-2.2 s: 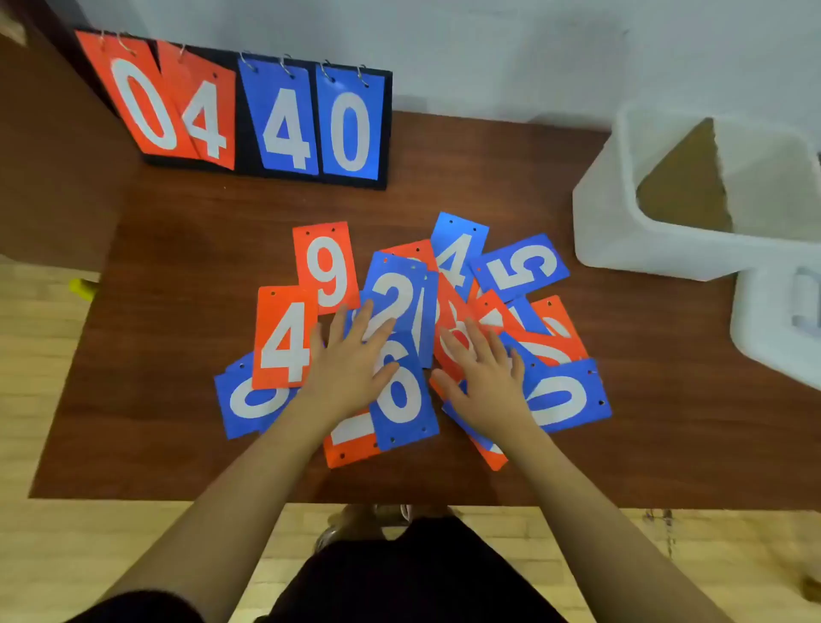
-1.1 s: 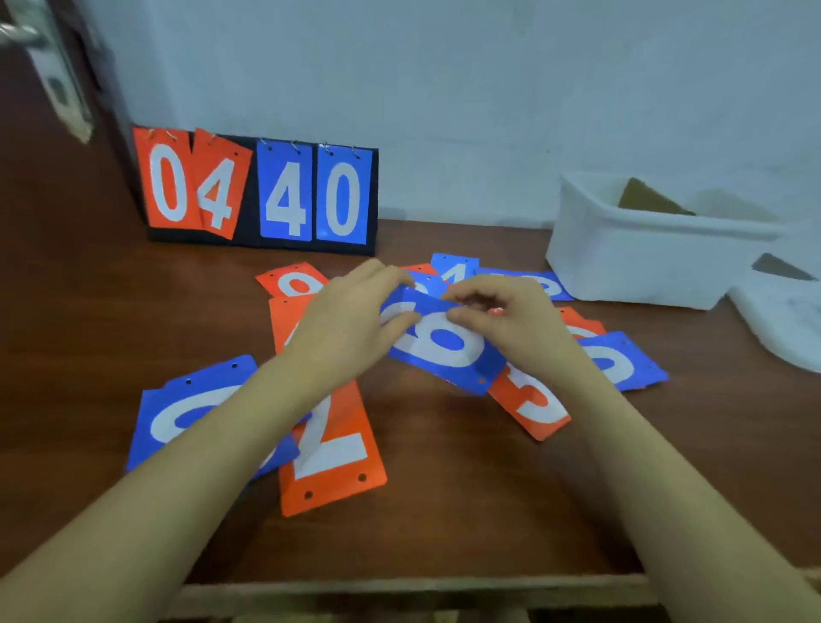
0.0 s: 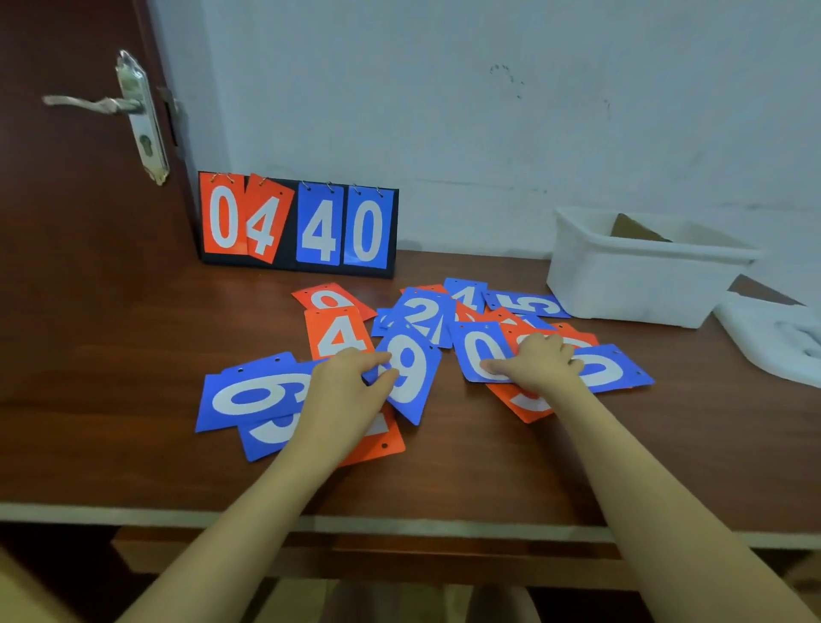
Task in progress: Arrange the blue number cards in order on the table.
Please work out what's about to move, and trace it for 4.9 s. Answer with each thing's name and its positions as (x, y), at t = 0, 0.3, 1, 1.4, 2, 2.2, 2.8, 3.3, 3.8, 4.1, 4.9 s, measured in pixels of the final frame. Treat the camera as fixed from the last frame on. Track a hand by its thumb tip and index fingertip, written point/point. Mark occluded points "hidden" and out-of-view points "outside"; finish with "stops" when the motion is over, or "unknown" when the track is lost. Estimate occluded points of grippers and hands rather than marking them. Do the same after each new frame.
blue 9 card: (405, 369) (398, 375) (788, 453) outside stops
blue 0 card: (484, 352) (478, 341) (814, 381) (737, 391) (615, 396) (394, 394) (82, 404) (59, 413) stops
blue 6 card: (257, 394) (257, 394) (257, 394) (257, 394) (257, 394) (257, 394) (300, 387) (336, 380) (331, 379) (296, 330) (248, 372)
left hand: (392, 360)/(386, 340) (381, 370)/(377, 335) (777, 472)/(725, 448) (718, 383)/(695, 339) (599, 380)/(586, 341) (373, 373)/(371, 333) (83, 379)/(90, 350) (285, 391)/(288, 366) (290, 359)/(287, 322) (264, 342)/(255, 341) (196, 394)/(175, 348)
right hand: (483, 361)/(522, 359) (478, 361)/(506, 342) (813, 389)/(812, 369) (784, 390)/(763, 368) (633, 391)/(610, 370) (406, 386)/(398, 346) (145, 381)/(145, 354) (324, 388)/(344, 345) (337, 352)/(330, 345) (309, 325)/(358, 271) (258, 346)/(259, 340)

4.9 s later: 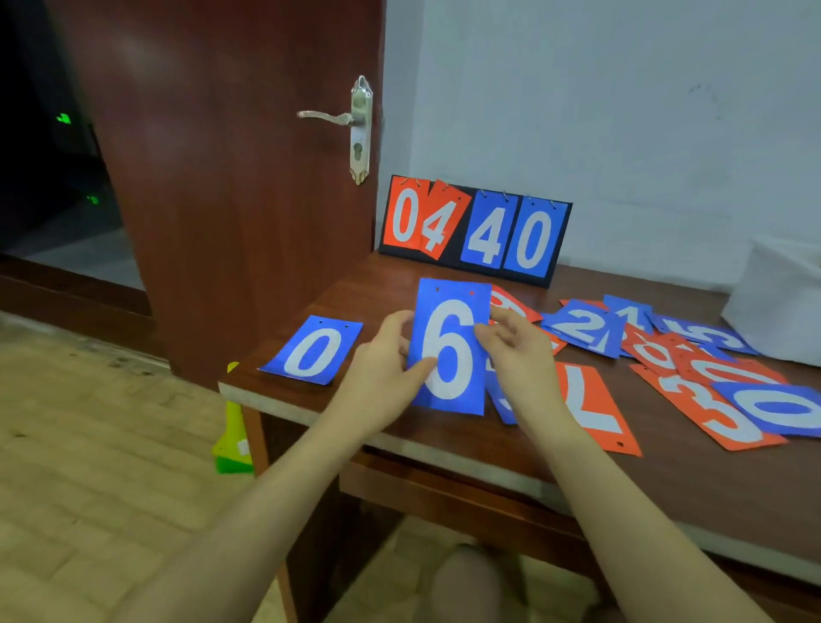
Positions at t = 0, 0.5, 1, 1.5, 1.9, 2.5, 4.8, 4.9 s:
blue 0 card: (777, 410) (777, 410) (777, 410) (777, 410) (777, 410) (777, 410) (524, 316) (526, 319)
blue 6 card: (450, 347) (430, 334) (595, 378) (673, 409) (650, 398) (815, 487) outside outside
blue 3 card: (502, 396) (512, 374) (668, 350) (556, 388) (488, 412) (512, 406) stops
left hand: (434, 354)/(414, 315) (423, 346)/(429, 311) (623, 359)/(645, 342) (529, 374)/(525, 352) (579, 393)/(575, 376) (781, 447)/(759, 421) (525, 289)/(515, 267) (527, 293)/(518, 270)
right hand: (478, 324)/(477, 319) (501, 375)/(538, 361) (669, 347)/(668, 344) (709, 404)/(729, 386) (681, 386)/(701, 350) outside (574, 328)/(617, 335) (580, 329)/(624, 333)

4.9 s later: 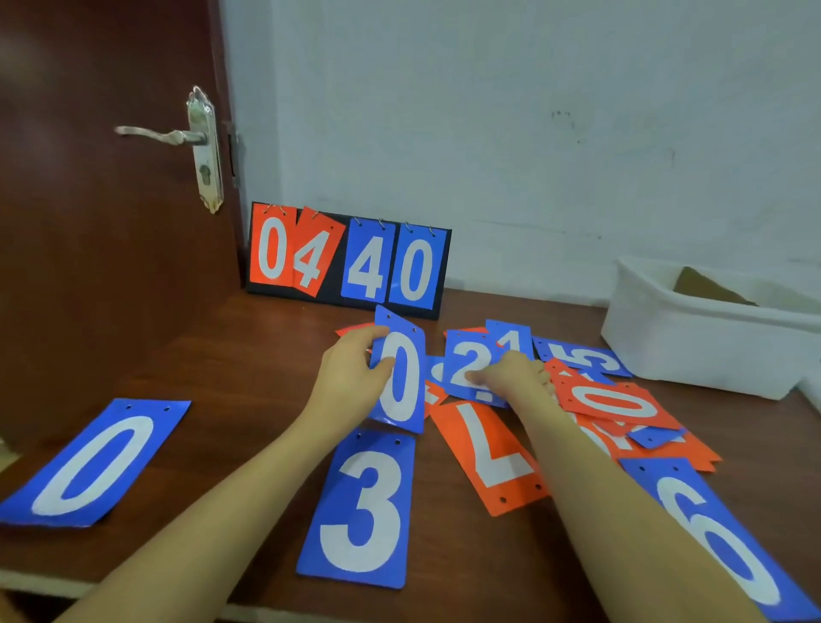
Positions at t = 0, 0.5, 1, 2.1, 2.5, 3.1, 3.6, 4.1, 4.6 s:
blue 0 card: (399, 371) (299, 360) (129, 450) (97, 455) stops
blue 2 card: (470, 366) (378, 318) (227, 411) (291, 474) stops
blue 1 card: hidden (484, 374) (484, 374) (480, 372) (481, 352) (411, 352) (444, 340) (422, 307) (220, 453)
blue 4 card: (509, 342) (509, 342) (509, 342) (509, 342) (509, 342) (509, 342) (504, 341) (493, 268) (323, 361)
orange 8 card: (535, 387) (535, 387) (535, 387) hidden hidden (476, 356) (485, 374) stops
left hand: (389, 346)/(381, 318) (282, 344)/(265, 302) (78, 429)/(100, 401) (423, 392)/(418, 376) (456, 368)/(439, 356) (397, 340)/(396, 326) (428, 332)/(425, 304) (408, 304)/(404, 265) (177, 423)/(193, 400)
right hand: (464, 370)/(510, 367) (381, 341)/(407, 261) (221, 426)/(254, 362) (469, 376)/(496, 379) (480, 376)/(506, 364) (488, 370)/(493, 381) (492, 344)/(537, 344) (507, 268)/(511, 254) (331, 357)/(333, 327)

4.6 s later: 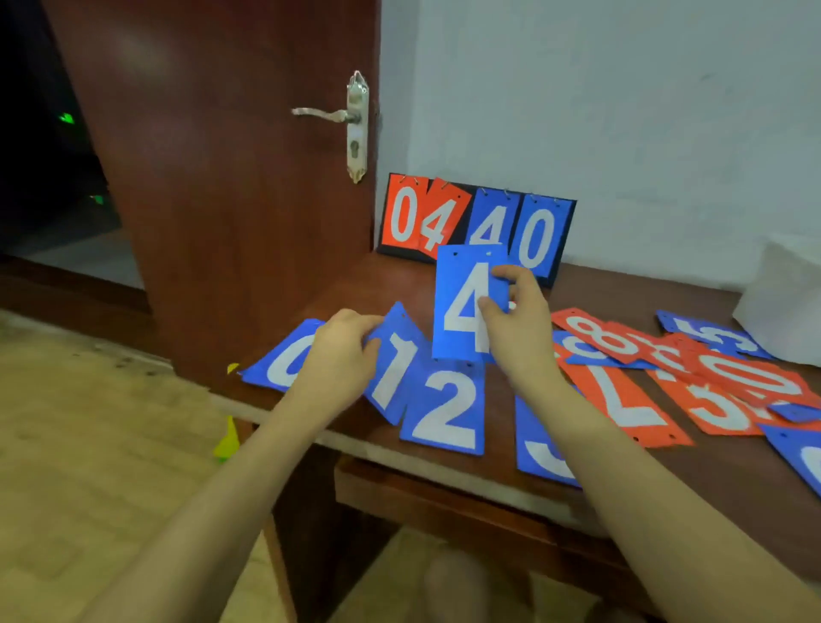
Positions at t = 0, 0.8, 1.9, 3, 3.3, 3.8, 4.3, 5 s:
blue 1 card: (393, 364) (394, 382) stops
blue 4 card: (470, 303) (593, 374) (630, 451) stops
blue 5 card: (712, 335) (712, 335) (712, 335) (683, 323) (706, 274) (652, 335) (661, 271) (694, 338)
blue 7 card: (795, 412) (795, 412) (795, 412) (795, 412) (795, 412) (795, 412) (784, 263) (816, 300)
left hand: (369, 334)/(375, 320) (579, 366)/(573, 325) (683, 397)/(665, 371) (661, 333)/(655, 314) (696, 290)/(653, 259) (650, 332)/(645, 297) (654, 264)/(656, 249) (702, 311)/(688, 305)
right hand: (487, 296)/(490, 271) (647, 406)/(629, 382) (714, 400)/(696, 389) (683, 312)/(692, 299) (729, 254)/(744, 245) (700, 345)/(713, 358) (768, 233)/(769, 235) (779, 349)/outside

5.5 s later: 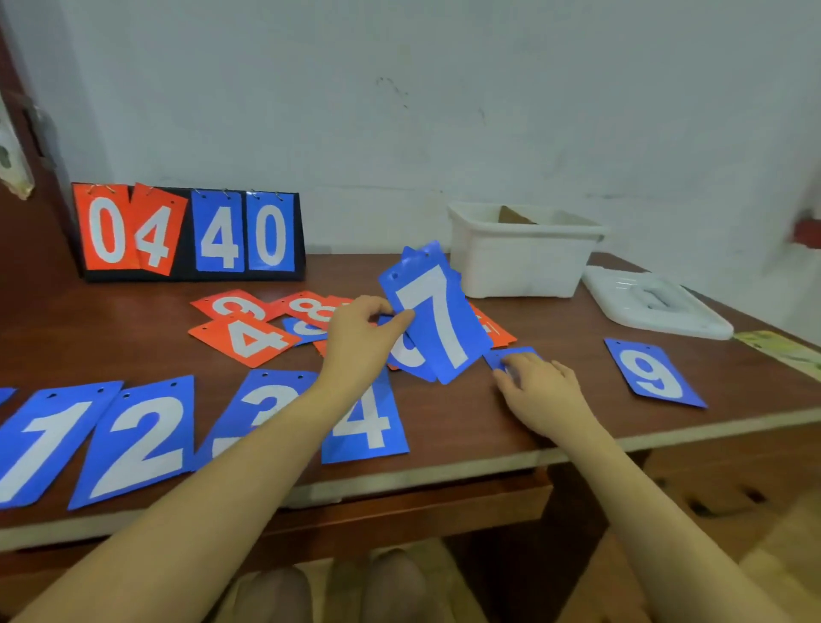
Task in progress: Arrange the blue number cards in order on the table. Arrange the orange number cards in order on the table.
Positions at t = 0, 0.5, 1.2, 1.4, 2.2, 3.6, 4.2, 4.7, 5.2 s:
blue 6 card: (516, 366) (582, 391) hidden hidden (599, 371) (534, 385) (521, 383) stops
blue 5 card: (408, 337) (430, 312) (436, 399) stops
blue 7 card: (437, 315) (484, 329) (520, 365) (535, 369) (551, 388) (592, 375) (600, 385) stops
blue 8 card: (305, 328) (305, 328) (305, 328) (305, 328) (305, 328) (305, 328) (305, 328) (341, 318) (339, 304)
left hand: (409, 309)/(405, 321) (415, 311)/(424, 311) (518, 377)/(501, 317) (503, 363)/(498, 338) (588, 407)/(571, 379) (547, 386)/(525, 367) (387, 323)/(376, 310) (327, 329)/(319, 312) (328, 300)/(328, 298)
right hand: (500, 368)/(501, 368) (493, 346)/(515, 303) (534, 370)/(532, 328) (549, 357)/(553, 315) (614, 377)/(603, 383) (583, 385)/(579, 369) (421, 312)/(418, 321) (354, 325)/(357, 315) (357, 309)/(356, 310)

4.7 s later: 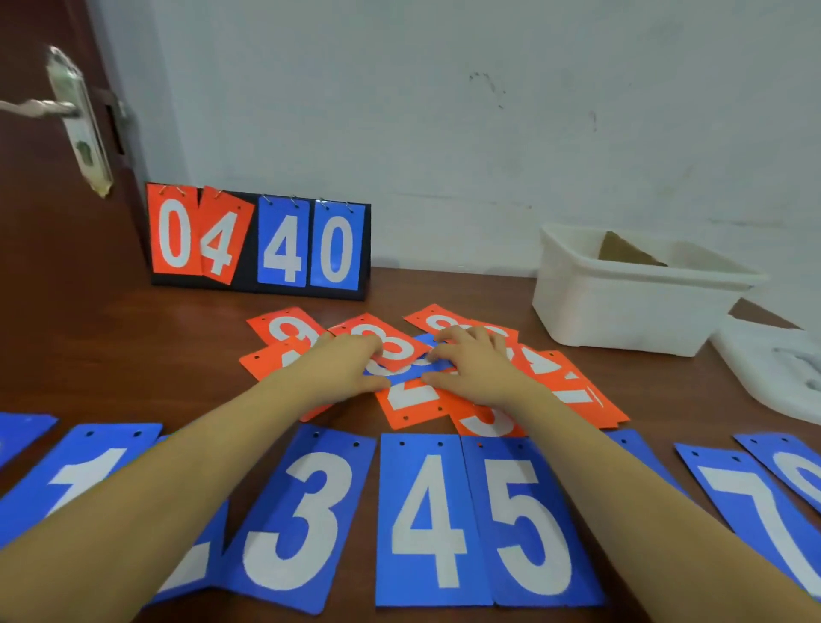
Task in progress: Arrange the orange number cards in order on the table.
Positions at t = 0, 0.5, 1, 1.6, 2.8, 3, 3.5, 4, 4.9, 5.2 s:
blue 8 card: (408, 364) (409, 350) (469, 339) (479, 352) (589, 335) (686, 384) (794, 442) outside stops
orange 8 card: (381, 342) (387, 336) (391, 349) (396, 364) (396, 364) (396, 364) (396, 364) (396, 364) hidden hidden
orange 9 card: hidden hidden hidden (593, 391) (705, 314) outside outside outside (772, 381) (778, 397)
left hand: (391, 377)/(383, 351) (396, 345)/(395, 339) (463, 314)/(444, 303) (473, 334)/(473, 314) (578, 328)/(579, 297) (682, 377)/(670, 338) (797, 444)/(769, 388) outside (754, 371)/(741, 359) (761, 392)/(762, 378)
right hand: (423, 372)/(425, 356) (429, 354)/(427, 354) (503, 303)/(489, 295) (552, 384)/(591, 377) (748, 303)/(777, 251) outside outside outside outside/(800, 366) (819, 409)/(789, 400)

